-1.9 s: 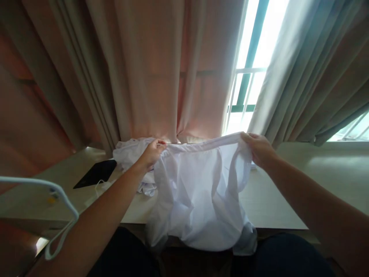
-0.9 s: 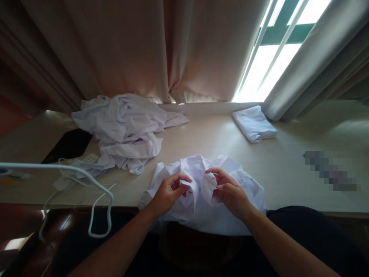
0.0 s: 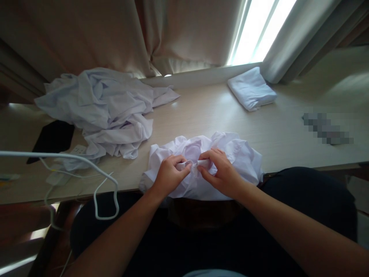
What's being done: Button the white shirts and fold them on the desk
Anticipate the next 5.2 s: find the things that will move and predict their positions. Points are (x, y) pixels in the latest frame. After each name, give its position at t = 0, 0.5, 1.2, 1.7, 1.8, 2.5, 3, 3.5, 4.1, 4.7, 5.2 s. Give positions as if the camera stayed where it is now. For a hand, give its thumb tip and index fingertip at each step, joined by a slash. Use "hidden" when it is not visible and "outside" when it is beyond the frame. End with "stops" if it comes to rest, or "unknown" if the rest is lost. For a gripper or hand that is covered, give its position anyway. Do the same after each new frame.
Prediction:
left hand: (191, 165)/(189, 166) (194, 166)/(192, 166) (199, 167)/(199, 171) (193, 164)/(195, 166) (191, 164)/(190, 166) (193, 165)/(192, 166) (192, 164)/(192, 168) (193, 164)/(194, 169) (194, 166)/(194, 168) (193, 164)/(193, 165) (194, 167)/(195, 170)

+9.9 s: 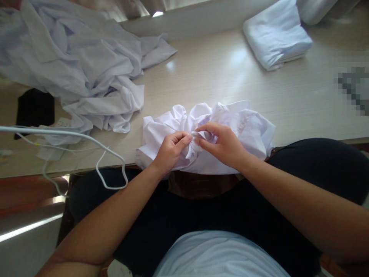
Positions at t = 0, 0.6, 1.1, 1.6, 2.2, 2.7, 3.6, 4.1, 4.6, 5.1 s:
left hand: (194, 136)/(193, 144) (195, 139)/(195, 143) (196, 138)/(196, 144) (193, 134)/(193, 143) (190, 134)/(190, 135) (188, 136)/(187, 144) (192, 137)/(190, 147) (193, 137)/(192, 145) (190, 137)/(190, 147) (196, 137)/(195, 146)

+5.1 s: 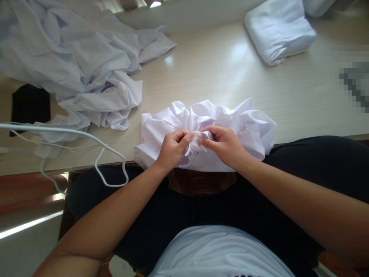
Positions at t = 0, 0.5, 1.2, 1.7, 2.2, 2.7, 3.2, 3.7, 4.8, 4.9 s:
white button-up shirt: (206, 135) (209, 136) (211, 137) stops
left hand: (196, 133)/(194, 143) (203, 138)/(201, 145) (203, 138)/(199, 146) (203, 134)/(202, 139) (207, 133)/(204, 136) (204, 132)/(205, 138) (205, 133)/(205, 139) (204, 133)/(204, 138) (204, 136)/(204, 140) (204, 137)/(204, 140)
right hand: (199, 140)/(196, 138) (203, 144)/(201, 140) (203, 143)/(201, 140) (211, 133)/(208, 132) (209, 136)/(208, 133) (209, 135)/(208, 133) (209, 138)/(206, 134) stops

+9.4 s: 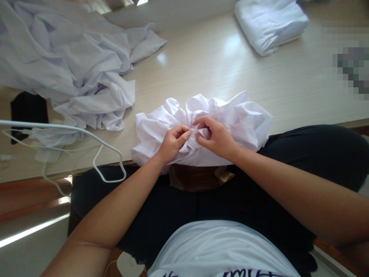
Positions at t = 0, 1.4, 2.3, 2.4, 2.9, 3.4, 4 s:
right hand: (199, 137)/(195, 127) (199, 137)/(196, 131) (198, 137)/(195, 131) (198, 137)/(195, 131) (198, 136)/(196, 132) (197, 134)/(196, 134) (199, 135)/(204, 140)

